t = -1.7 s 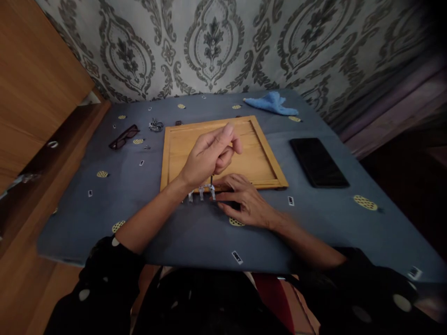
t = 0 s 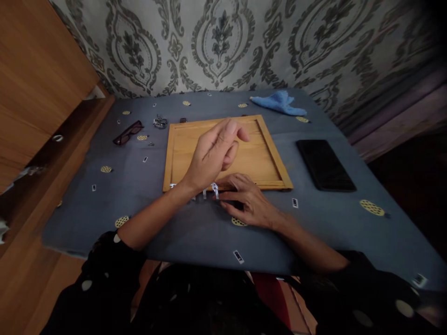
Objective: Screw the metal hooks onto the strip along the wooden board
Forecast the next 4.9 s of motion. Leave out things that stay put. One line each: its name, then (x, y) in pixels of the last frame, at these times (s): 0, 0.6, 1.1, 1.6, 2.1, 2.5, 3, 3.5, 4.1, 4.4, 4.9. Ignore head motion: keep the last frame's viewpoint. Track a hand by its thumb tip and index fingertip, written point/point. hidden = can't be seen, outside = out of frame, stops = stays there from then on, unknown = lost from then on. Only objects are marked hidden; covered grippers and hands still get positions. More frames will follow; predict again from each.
yellow and black screwdriver: (215, 181) hidden hidden (214, 202) (213, 202) hidden hidden hidden (224, 180) (224, 180) (219, 167)
left hand: (244, 112)/(244, 140) (212, 147)/(221, 164) (228, 219)/(233, 222) (249, 243)/(238, 245) (247, 241)/(238, 244) (232, 222)/(238, 230) (209, 158)/(216, 174) (222, 147)/(222, 163) (264, 129)/(249, 148) (268, 134)/(252, 153) (247, 87)/(234, 128)

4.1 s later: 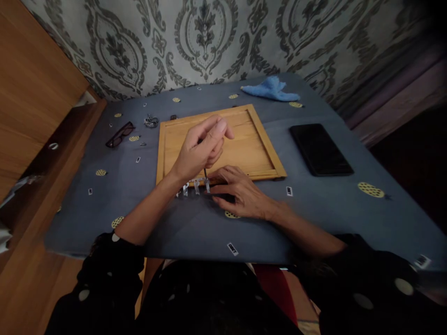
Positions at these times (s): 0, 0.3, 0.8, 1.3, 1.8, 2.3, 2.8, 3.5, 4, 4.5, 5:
yellow and black screwdriver: (205, 172) (205, 172) (196, 160) (202, 167) (205, 166) (206, 168) (208, 170) (208, 171) (205, 165) (209, 170) hidden
left hand: (236, 117)/(229, 138) (240, 122)/(232, 143) (205, 74)/(207, 119) (229, 106)/(221, 134) (232, 111)/(225, 138) (233, 115)/(226, 139) (235, 121)/(230, 146) (236, 131)/(233, 157) (223, 106)/(220, 136) (234, 124)/(231, 147) (236, 125)/(233, 149)
right hand: (212, 198)/(206, 195) (212, 198)/(206, 196) (213, 198)/(206, 195) (215, 196)/(208, 194) (216, 197)/(208, 193) (216, 198)/(209, 194) (215, 198)/(208, 194) (215, 197)/(207, 194) (219, 188)/(209, 187) (220, 181)/(209, 180) (221, 182)/(209, 182)

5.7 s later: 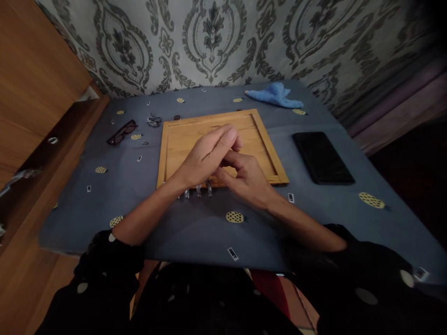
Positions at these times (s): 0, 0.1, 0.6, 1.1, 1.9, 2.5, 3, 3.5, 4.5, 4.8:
left hand: (237, 129)/(238, 150) (236, 130)/(238, 151) (236, 130)/(239, 152) (230, 127)/(234, 146) (145, 141)/(140, 136) (147, 144)/(143, 139) (150, 147)/(146, 141) (150, 148)/(147, 143) (143, 148)/(147, 147) (141, 149)/(147, 147)
right hand: (209, 167)/(207, 170) (208, 164)/(209, 171) (205, 164)/(205, 173) (206, 157)/(211, 166) (212, 161)/(213, 166) stops

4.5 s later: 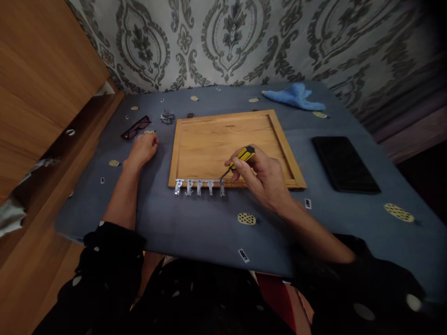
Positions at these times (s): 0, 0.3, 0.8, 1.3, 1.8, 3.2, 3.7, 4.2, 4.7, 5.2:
left hand: (155, 144)/(159, 143) (153, 145)/(159, 143) (176, 144)/(176, 142) (205, 169)/(207, 170) (205, 171)/(206, 171) (201, 176)/(209, 170) (214, 181)/(216, 179) stops

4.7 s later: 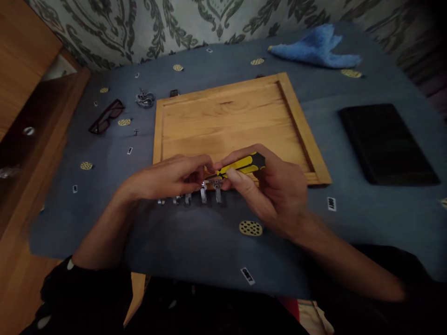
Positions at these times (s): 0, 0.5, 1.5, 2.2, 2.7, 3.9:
left hand: (205, 188)/(212, 180) (208, 186)/(212, 179) (209, 216)/(202, 167) (209, 213)/(201, 166) (207, 205)/(205, 165) (207, 204)/(204, 166)

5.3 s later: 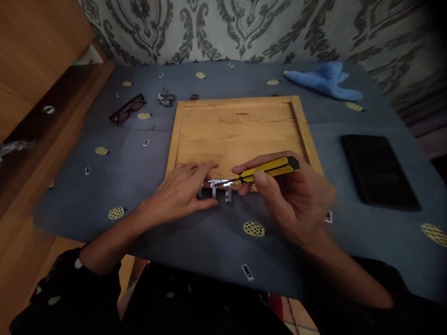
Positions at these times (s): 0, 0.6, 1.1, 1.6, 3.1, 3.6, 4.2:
yellow and black screwdriver: (261, 171) (245, 167) (232, 164) (225, 188) (282, 166) (279, 170) (266, 171)
right hand: (249, 171)/(244, 171) (228, 173)/(227, 160) (205, 176)/(219, 169) (216, 191)/(207, 187) (245, 173)/(246, 160) (252, 172)/(249, 171) (243, 172)/(241, 171)

